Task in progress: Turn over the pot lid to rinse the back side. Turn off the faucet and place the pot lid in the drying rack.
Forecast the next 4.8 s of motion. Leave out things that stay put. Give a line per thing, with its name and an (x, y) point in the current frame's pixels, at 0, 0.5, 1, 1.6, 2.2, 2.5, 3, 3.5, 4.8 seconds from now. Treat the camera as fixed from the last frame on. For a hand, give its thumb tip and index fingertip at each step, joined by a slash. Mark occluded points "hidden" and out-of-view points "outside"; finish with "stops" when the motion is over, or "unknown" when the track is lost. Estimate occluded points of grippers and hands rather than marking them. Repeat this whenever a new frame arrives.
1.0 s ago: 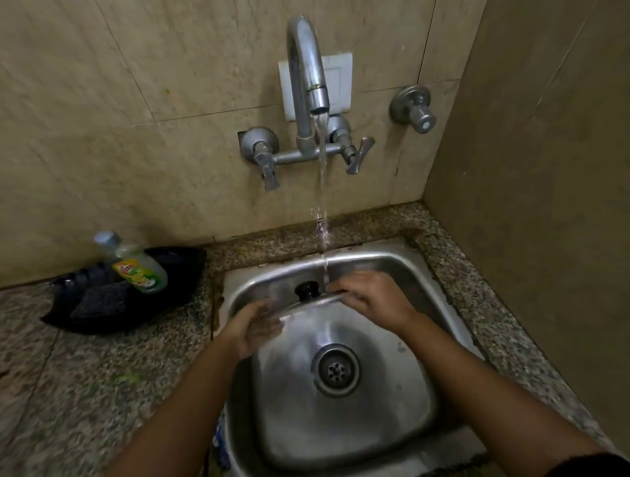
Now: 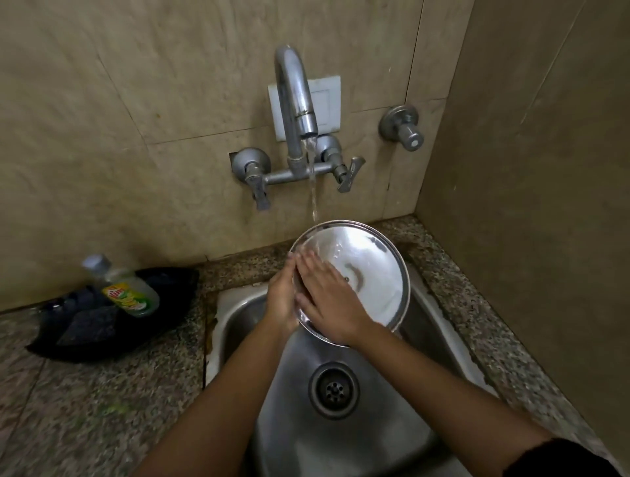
steel pot lid with black knob: (350, 282) (307, 292) (328, 280) (298, 285) (293, 290) (302, 297) (222, 263) outside outside
left hand: (297, 251)/(310, 257) (259, 269)/(280, 279) (278, 263)/(288, 263) (254, 255)/(263, 261) (226, 273)/(241, 269) (229, 302)/(248, 293) (132, 321)/(146, 304) outside outside
right hand: (295, 292)/(296, 254) (333, 292)/(324, 286) (370, 248)/(374, 259) (339, 179)/(348, 170) (342, 284)/(343, 272) (353, 291)/(353, 279) (277, 263)/(279, 241) outside outside

